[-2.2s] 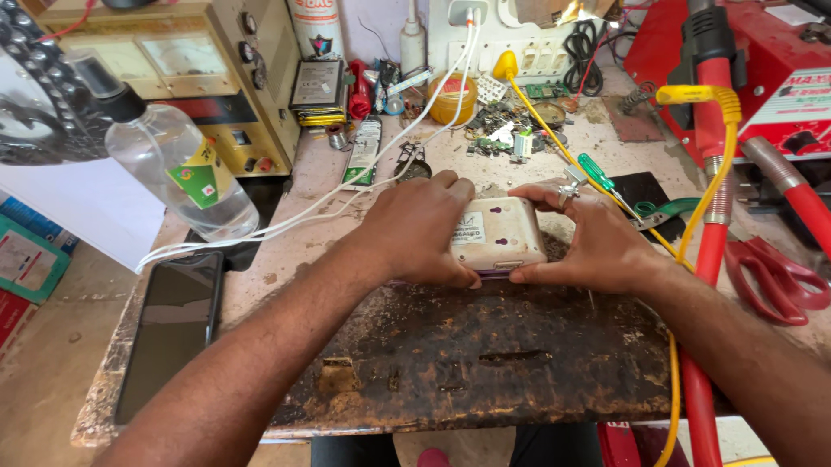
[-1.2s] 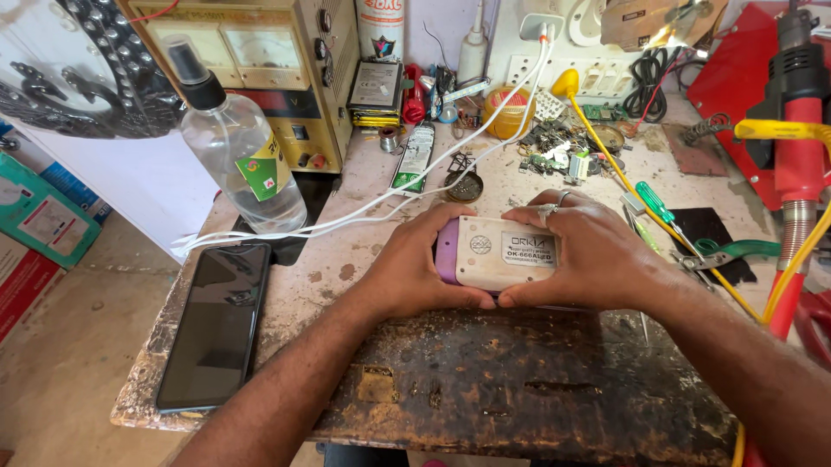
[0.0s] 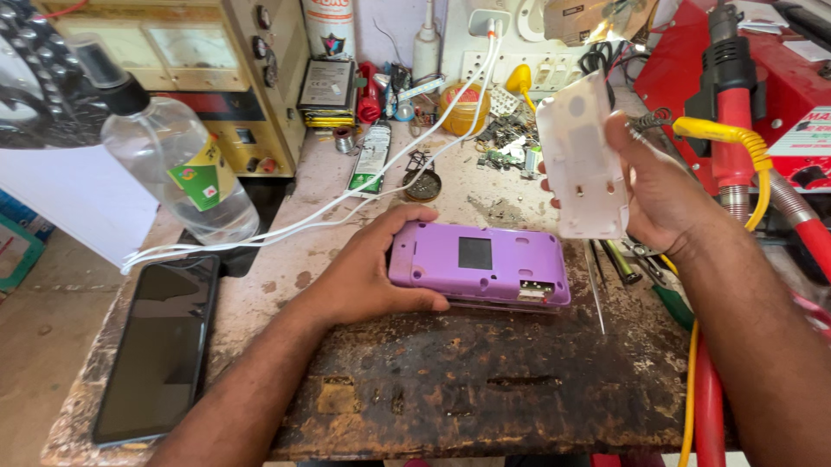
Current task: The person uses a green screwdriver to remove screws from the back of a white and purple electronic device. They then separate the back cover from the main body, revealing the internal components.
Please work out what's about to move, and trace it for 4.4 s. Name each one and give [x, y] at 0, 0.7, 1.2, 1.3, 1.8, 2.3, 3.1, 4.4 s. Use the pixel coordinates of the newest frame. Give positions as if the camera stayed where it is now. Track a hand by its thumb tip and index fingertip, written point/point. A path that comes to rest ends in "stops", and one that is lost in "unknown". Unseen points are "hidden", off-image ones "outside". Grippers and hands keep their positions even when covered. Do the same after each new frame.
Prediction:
white plastic back cover: [580, 158] [571, 178] [558, 183] [554, 186] [547, 204] [534, 226] [521, 233] [533, 235]
purple and white folding device: [478, 265] [471, 286] [470, 294] [469, 294] [471, 294] stops
left hand: [442, 311]/[433, 216] [427, 330]/[435, 239] [424, 338]/[436, 247] [424, 338]/[435, 247] [424, 338]/[436, 244] [426, 336]/[438, 243] [480, 185]/[480, 188] [487, 202]/[488, 203]
right hand: [615, 123]/[563, 140] [611, 125]/[544, 150] [601, 135]/[558, 149] [594, 148]/[555, 151] [558, 180]/[536, 168] [534, 197]/[516, 197] [532, 206]/[521, 199] [539, 203]/[527, 188]

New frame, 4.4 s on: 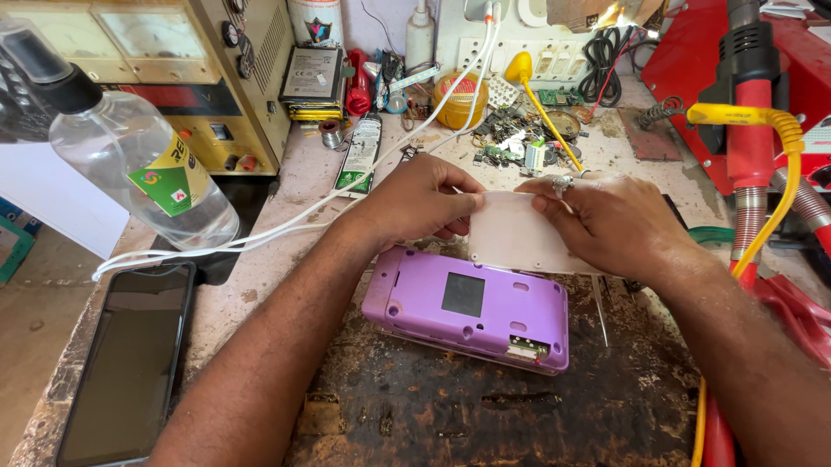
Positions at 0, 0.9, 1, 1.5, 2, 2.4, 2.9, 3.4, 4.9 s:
white plastic back cover: [532, 235] [464, 61] [465, 63] [468, 66] [461, 67] [467, 90] [511, 176] [517, 168] [454, 144]
purple and white folding device: [466, 307] [466, 307] [466, 307] [466, 307] [466, 307] [466, 307] [466, 307] [466, 307] [519, 209]
left hand: [484, 200]/[485, 200] [393, 113]/[394, 112] [398, 115]/[395, 114] [405, 119]/[397, 116] [405, 119]/[398, 116] [410, 128]/[404, 118] [439, 146]/[444, 125] [327, 86]/[333, 83] [512, 177]/[456, 122]
right hand: [539, 201]/[526, 185] [484, 242]/[482, 228] [488, 229]/[488, 221] [460, 239]/[461, 232] [526, 214]/[526, 201] [516, 186]/[521, 179] [554, 235]/[555, 177] [538, 213]/[556, 161] [543, 223]/[527, 174]

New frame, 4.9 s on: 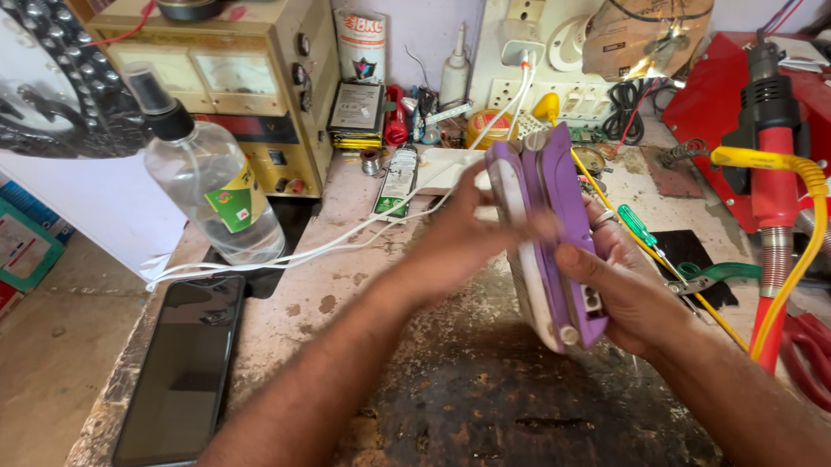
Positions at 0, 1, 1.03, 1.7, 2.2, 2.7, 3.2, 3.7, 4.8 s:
purple and white folding device: [548, 237] [535, 245] [542, 238] [463, 242] [442, 241] [459, 260] [434, 247] stops
thin metal pry tool: [630, 338] [630, 338] [630, 338] [630, 338] [630, 338] [613, 296] [615, 328] [614, 357] hidden
left hand: [543, 208]/[485, 153] [412, 188]/[459, 127] [427, 224]/[460, 121] [458, 168]/[451, 169] [440, 175]/[414, 173] [467, 162]/[387, 54] [532, 420]/[557, 288] [520, 422]/[545, 294] [524, 413]/[551, 291]
right hand: [571, 252]/[551, 204] [591, 229]/[517, 240] [598, 225]/[520, 234] [525, 317]/[476, 298] [578, 271]/[585, 263] [634, 344]/[637, 341] [655, 353]/[631, 316] [614, 420]/[624, 382] [699, 449]/[699, 428]

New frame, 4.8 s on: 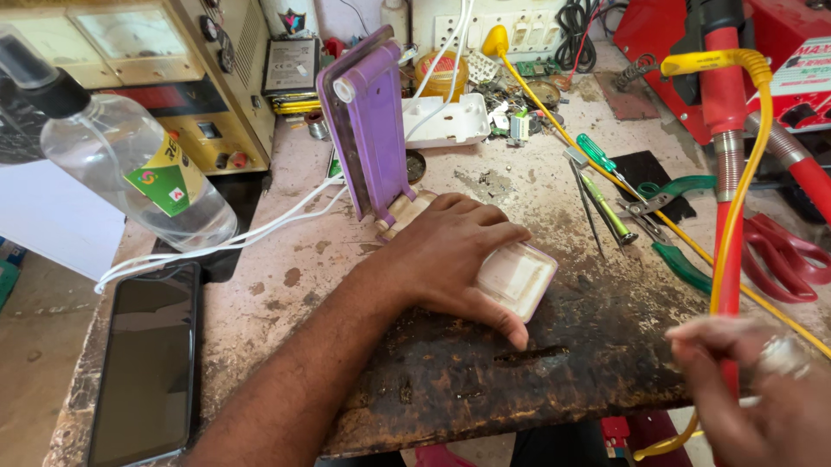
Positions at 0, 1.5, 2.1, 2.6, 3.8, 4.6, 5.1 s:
thin metal pry tool: hidden [613, 270] [598, 350] [570, 367] [609, 308] [605, 318] [572, 396]
left hand: [510, 353]/[523, 233] [485, 365]/[511, 258] [474, 372]/[513, 255] [492, 361]/[539, 261] [499, 361]/[551, 263] [500, 361]/[546, 267] [501, 361]/[538, 259]
right hand: [676, 359]/[675, 340] [585, 296]/[579, 297] [576, 351]/[576, 336] [561, 395]/[556, 339] [585, 320]/[576, 313] [565, 332]/[570, 321] [552, 402]/[545, 361]

